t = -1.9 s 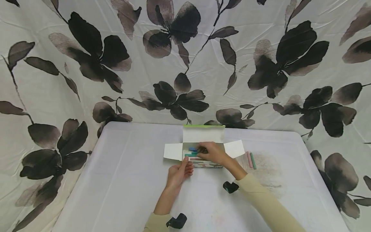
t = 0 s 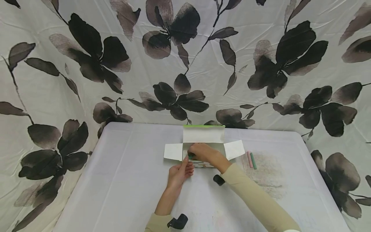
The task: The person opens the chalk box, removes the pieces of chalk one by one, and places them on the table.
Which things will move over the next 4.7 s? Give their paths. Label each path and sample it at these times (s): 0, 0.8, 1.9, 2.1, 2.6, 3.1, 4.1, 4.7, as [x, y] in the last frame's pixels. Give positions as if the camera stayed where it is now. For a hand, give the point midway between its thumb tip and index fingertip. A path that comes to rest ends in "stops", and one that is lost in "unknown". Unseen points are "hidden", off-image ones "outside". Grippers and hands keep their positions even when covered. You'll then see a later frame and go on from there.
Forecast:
teal chalk stick: hidden [201, 148] [231, 141] [238, 140] [251, 143] [260, 154] [259, 162] [260, 163]
right hand: [186, 158] [195, 149] [225, 136] [232, 136] [245, 140] [254, 149] [252, 157] [248, 143]

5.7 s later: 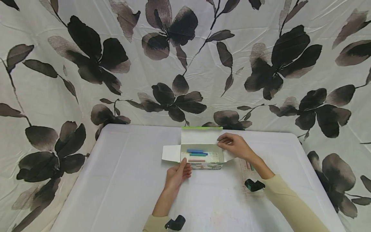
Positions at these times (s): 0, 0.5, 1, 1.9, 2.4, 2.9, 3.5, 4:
pink chalk stick: [197, 161] [197, 161] [197, 161] [194, 159] [193, 158] [195, 155] [207, 150] [220, 144]
right hand: [212, 142] [198, 151] [189, 159] [186, 159] [187, 159] [190, 157] [199, 149] [213, 143]

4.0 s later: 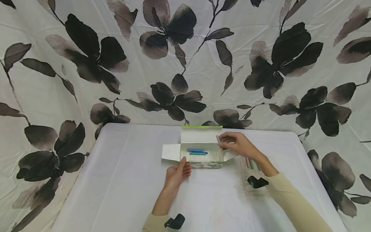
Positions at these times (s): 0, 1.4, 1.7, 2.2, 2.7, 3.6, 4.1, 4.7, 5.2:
pink chalk stick: [220, 143] [260, 152] [263, 159] [262, 162] stops
right hand: [213, 142] [253, 148] [256, 155] [255, 158] [253, 148] [226, 135] [205, 143] [190, 156] [188, 159]

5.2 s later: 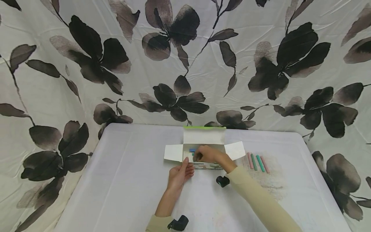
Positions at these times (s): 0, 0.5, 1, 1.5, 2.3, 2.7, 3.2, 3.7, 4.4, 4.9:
green chalk stick: hidden [197, 158] [212, 152] [230, 143] [260, 150] [270, 159] [270, 167] stops
right hand: [191, 159] [192, 157] [203, 146] [223, 137] [254, 144] [263, 153] [262, 160] [263, 156] [254, 145] [238, 140]

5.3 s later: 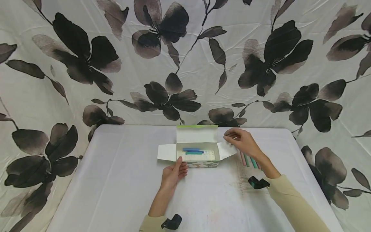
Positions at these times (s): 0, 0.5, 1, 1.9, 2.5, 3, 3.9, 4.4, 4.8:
pink chalk stick: hidden hidden hidden [190, 158] [201, 148] [212, 144] [231, 156] [242, 168] [243, 173]
right hand: [219, 136] [200, 143] [189, 155] [187, 159] [192, 145] [205, 142] [224, 154] [236, 163] [236, 169]

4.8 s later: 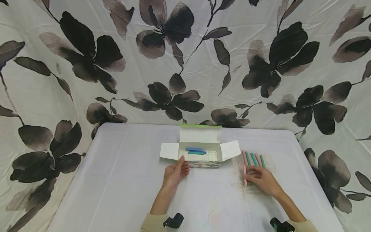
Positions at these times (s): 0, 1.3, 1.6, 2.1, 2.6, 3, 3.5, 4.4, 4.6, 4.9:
blue chalk stick: hidden hidden hidden hidden hidden hidden hidden hidden [197, 154] [205, 152]
right hand: [238, 171] [238, 149] [231, 143] [212, 142] [195, 149] [188, 155] [186, 159] [188, 158] [189, 154] [194, 148]

